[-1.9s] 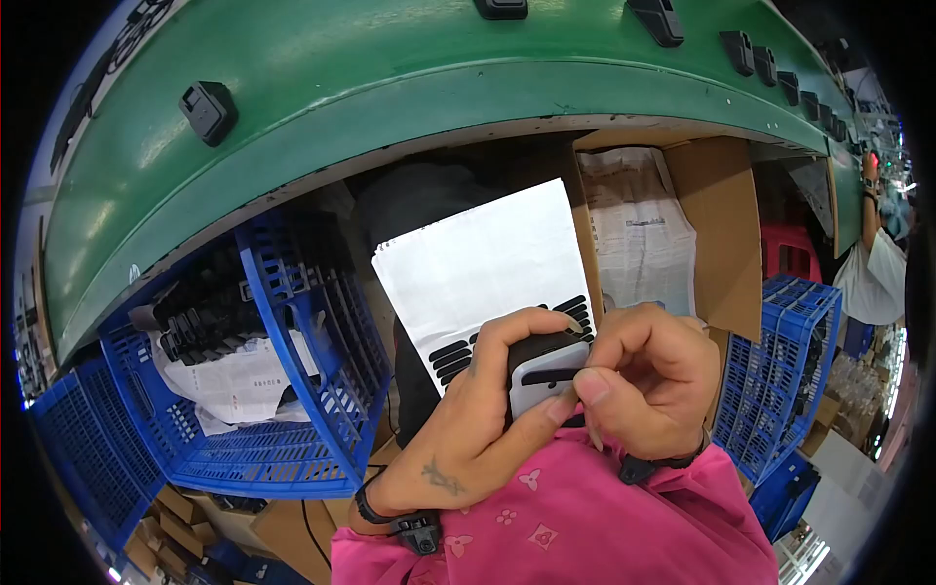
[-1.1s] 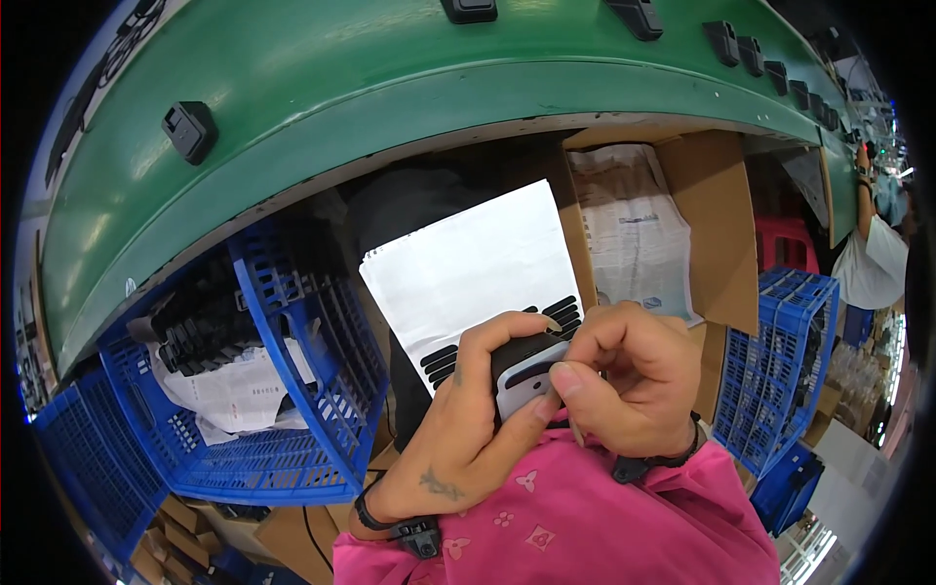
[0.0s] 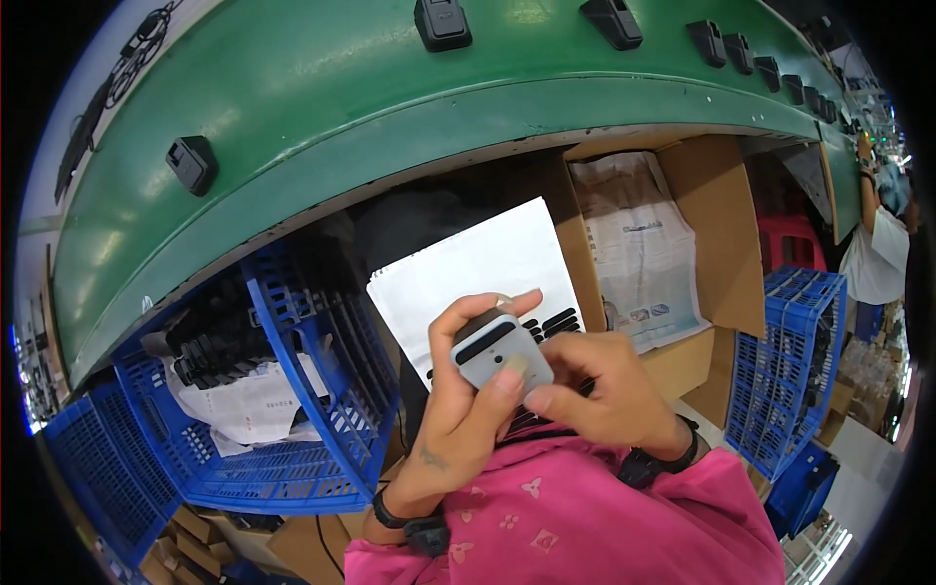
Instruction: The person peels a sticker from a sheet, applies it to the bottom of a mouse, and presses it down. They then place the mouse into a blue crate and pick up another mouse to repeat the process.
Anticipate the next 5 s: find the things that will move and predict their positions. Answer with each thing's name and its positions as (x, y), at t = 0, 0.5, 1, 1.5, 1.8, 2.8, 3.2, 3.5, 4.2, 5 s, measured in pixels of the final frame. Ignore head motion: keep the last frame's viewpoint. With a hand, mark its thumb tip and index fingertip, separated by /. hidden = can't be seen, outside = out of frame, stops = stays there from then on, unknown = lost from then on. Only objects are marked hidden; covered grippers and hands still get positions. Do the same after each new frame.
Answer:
black mouse with grey base: (500, 358) (526, 367) (440, 320) (440, 318) (423, 314) (512, 376) (512, 378) (510, 378) (500, 365) (209, 417)
black strip sticker: (484, 342) (475, 351) (466, 360) (457, 369) (449, 350) hidden hidden hidden hidden hidden
black strip sticker: hidden hidden hidden hidden hidden (515, 371) (511, 369) (509, 367) (497, 346) hidden
left hand: (514, 368)/(489, 298) (497, 364)/(503, 312) (406, 343)/(417, 277) (438, 370)/(428, 273) (454, 364)/(421, 253) (534, 405)/(508, 322) (533, 397)/(506, 325) (534, 397)/(504, 326) (517, 382)/(494, 315) (207, 401)/(209, 409)
right hand: (534, 390)/(541, 377) (547, 370)/(552, 364) (515, 332)/(514, 302) (511, 356)/(504, 335) (513, 362)/(515, 346) (559, 370)/(564, 358) (556, 366)/(556, 354) (551, 365)/(555, 352) (548, 325)/(573, 325) (663, 189)/(647, 192)

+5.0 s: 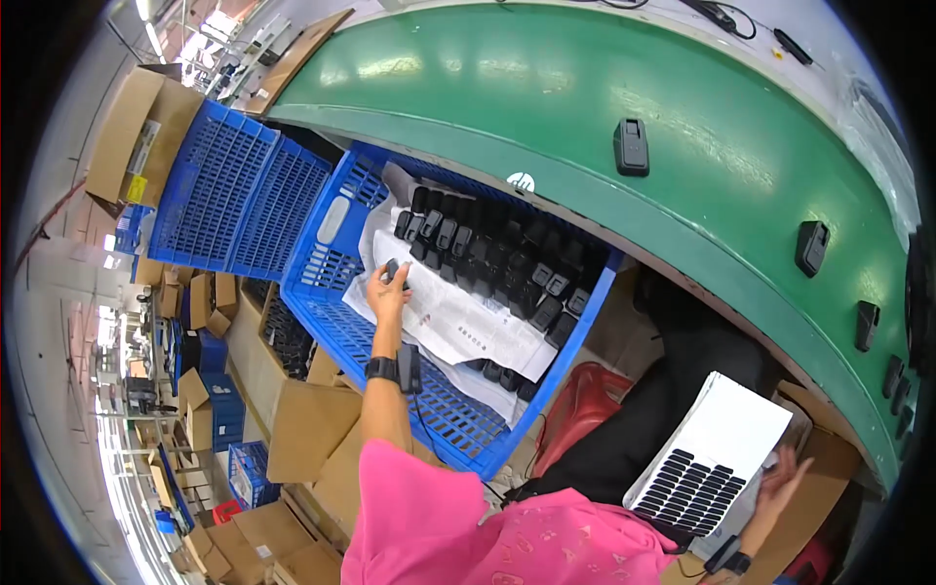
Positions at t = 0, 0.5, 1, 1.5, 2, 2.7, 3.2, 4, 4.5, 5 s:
black mouse with grey base: (392, 272) (392, 246) (399, 246) (410, 244) (414, 244) hidden hidden hidden hidden hidden
black mouse with grey base: (632, 148) (632, 148) (632, 148) (632, 148) (632, 148) (627, 146) (720, 442) (718, 439) (714, 484) (711, 487)
left hand: (409, 264)/(395, 266) (406, 260)/(400, 243) (413, 259)/(406, 246) (429, 247)/(419, 241) (419, 248)/(411, 247) (640, 136)/(626, 122) (716, 461)/(746, 415) (723, 449)/(740, 408) (719, 500)/(741, 463) (716, 504)/(739, 465)
right hand: (807, 456)/(797, 449) (863, 404)/(853, 406) (866, 404)/(853, 409) (864, 405)/(852, 409) (863, 404)/(851, 408) (774, 460)/(786, 452) (719, 483)/(735, 480) (728, 487)/(733, 493) (748, 498)/(750, 497) (744, 497)/(748, 493)

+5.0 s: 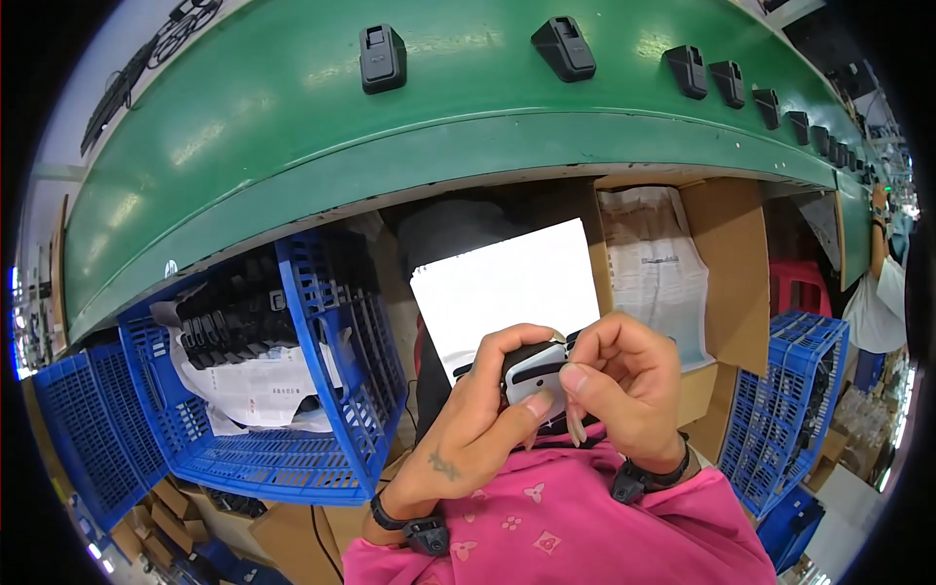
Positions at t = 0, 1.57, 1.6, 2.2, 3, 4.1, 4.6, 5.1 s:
black mouse with grey base: (534, 380) (421, 340) (419, 340) (433, 341) (507, 388) (521, 394) (490, 371) (507, 392)
black strip sticker: (538, 371) (430, 381) (427, 380) (443, 381) hidden hidden (513, 411) (517, 431)
black strip sticker: hidden hidden hidden hidden (525, 391) (525, 384) (470, 341) (501, 361)
left hand: (545, 401)/(545, 334) (378, 344)/(410, 276) (372, 344)/(405, 275) (394, 353)/(421, 277) (516, 406)/(504, 332) (537, 409)/(518, 342) (492, 375)/(482, 308) (457, 388)/(486, 313)
right hand: (572, 374)/(576, 364) (513, 378)/(513, 357) (506, 379)/(507, 359) (500, 375)/(504, 364) (565, 387)/(569, 374) (561, 381)/(575, 377) (554, 379)/(542, 399) (564, 377)/(558, 358)

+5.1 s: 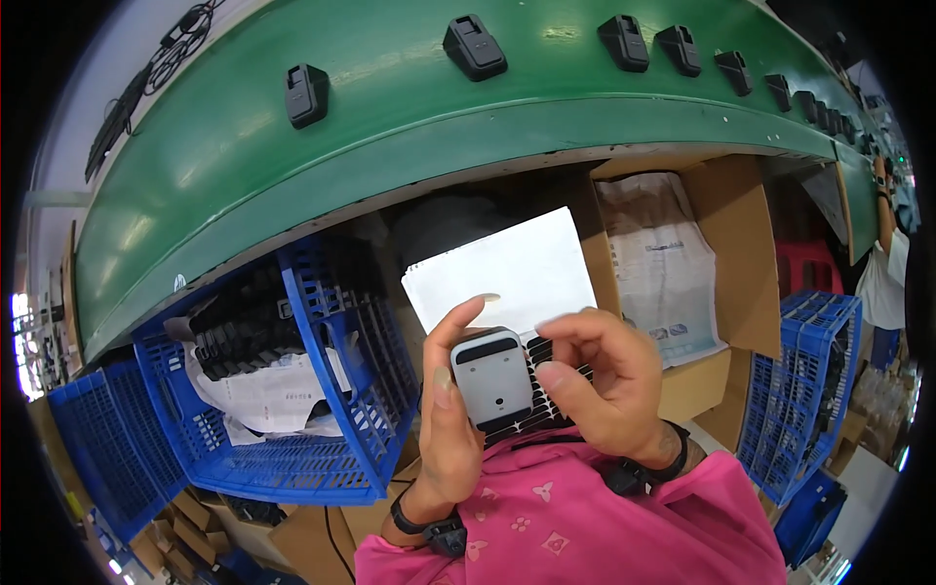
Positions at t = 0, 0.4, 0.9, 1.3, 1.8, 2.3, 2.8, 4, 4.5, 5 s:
black mouse with grey base: (493, 380) (503, 390) (477, 359) (244, 368) (211, 381) (206, 373) (208, 374) (214, 376) (216, 377) hidden
black strip sticker: (486, 350) (502, 364) (477, 345) hidden hidden hidden hidden hidden hidden hidden
left hand: (438, 376)/(472, 305) (485, 391)/(495, 312) (498, 354)/(498, 307) (234, 371)/(234, 355) (209, 374)/(213, 381) (204, 364)/(211, 366) (216, 371)/(211, 369) (216, 372)/(208, 371) (213, 375)/(210, 380) (176, 192)/(177, 184)
right hand: (553, 365)/(546, 346) (538, 376)/(519, 336) (494, 357)/(481, 325) (251, 300)/(214, 261) (236, 265)/(197, 236) (241, 268)/(197, 241) (239, 267)/(195, 240) (237, 271)/(191, 244) (232, 273)/(191, 244) (244, 304)/(214, 272)

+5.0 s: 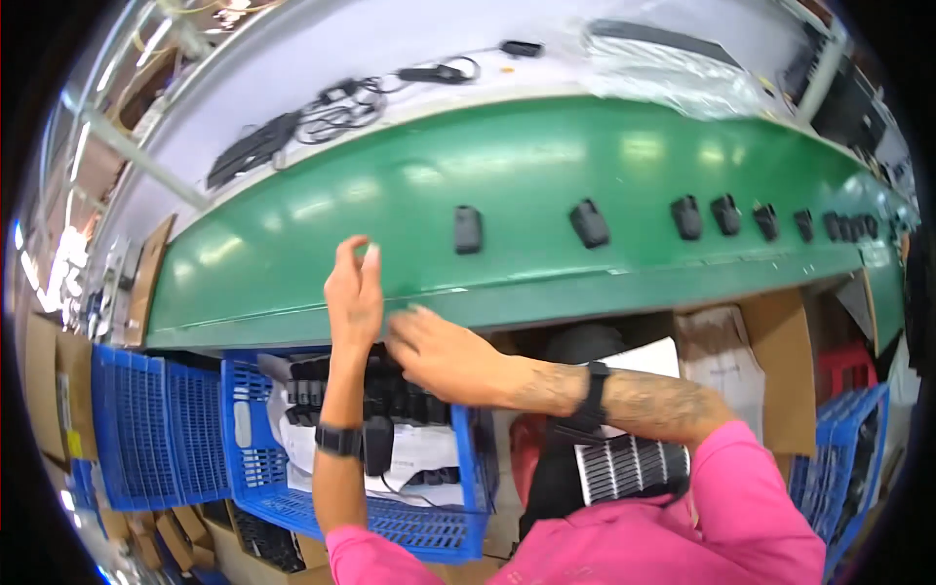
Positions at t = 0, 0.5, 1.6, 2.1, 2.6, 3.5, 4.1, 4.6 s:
black mouse with grey base: (468, 230) (496, 237) (672, 426) (672, 433) (671, 433) (654, 424) (652, 418) (634, 387)
black strip sticker: hidden hidden (686, 412) (682, 416) (680, 417) (652, 405) (647, 407) (642, 409)
left hand: (374, 250)/(365, 241) (527, 235)/(499, 205) (681, 431)/(677, 390) (684, 440)/(676, 399) (684, 440)/(673, 402) (666, 418)/(653, 388) (664, 435)/(670, 383) (604, 369)/(635, 357)
right hand: (415, 367)/(396, 333) (681, 429)/(688, 409) (706, 413)/(709, 410) (705, 415)/(703, 414) (701, 417)/(701, 414) (712, 411)/(713, 419) (690, 407)/(684, 392) (636, 445)/(647, 430)

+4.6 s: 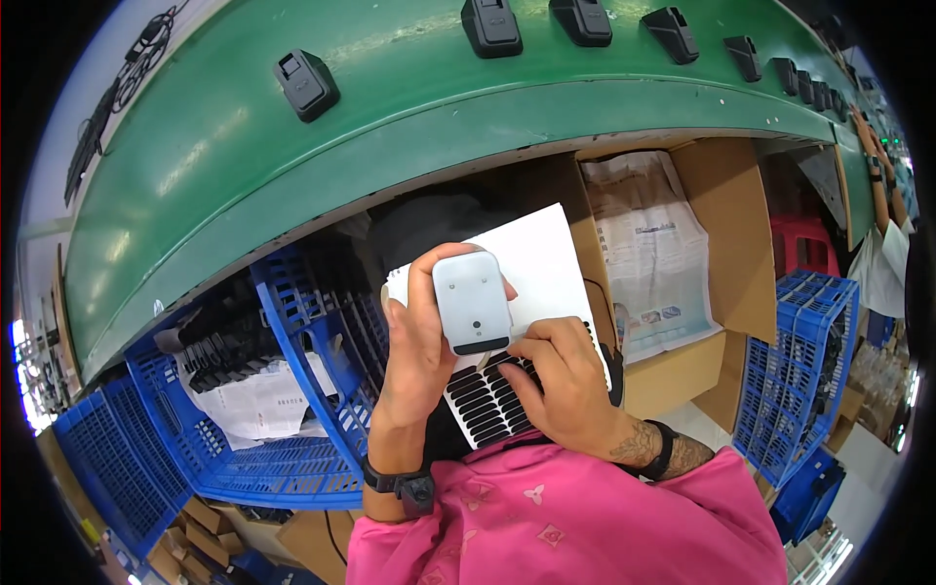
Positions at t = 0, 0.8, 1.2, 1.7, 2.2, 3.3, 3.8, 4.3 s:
black mouse with grey base: (472, 303) (471, 298) (467, 299) (500, 328) (536, 362) (471, 364) (290, 389) (341, 374)
black strip sticker: hidden (535, 344) (549, 304) (597, 337) (538, 353) (471, 351) hidden hidden
left hand: (378, 302)/(474, 249) (477, 301)/(473, 244) (478, 303)/(474, 247) (519, 338)/(498, 282) (551, 373)/(529, 316) (490, 358)/(487, 327) (299, 381)/(290, 384) (359, 371)/(339, 361)
right hand: (515, 369)/(522, 350) (549, 351)/(560, 349) (567, 311)/(582, 297) (631, 326)/(640, 321) (579, 343)/(587, 343) (585, 299)/(605, 320) (644, 241)/(648, 258) (654, 290)/(646, 291)

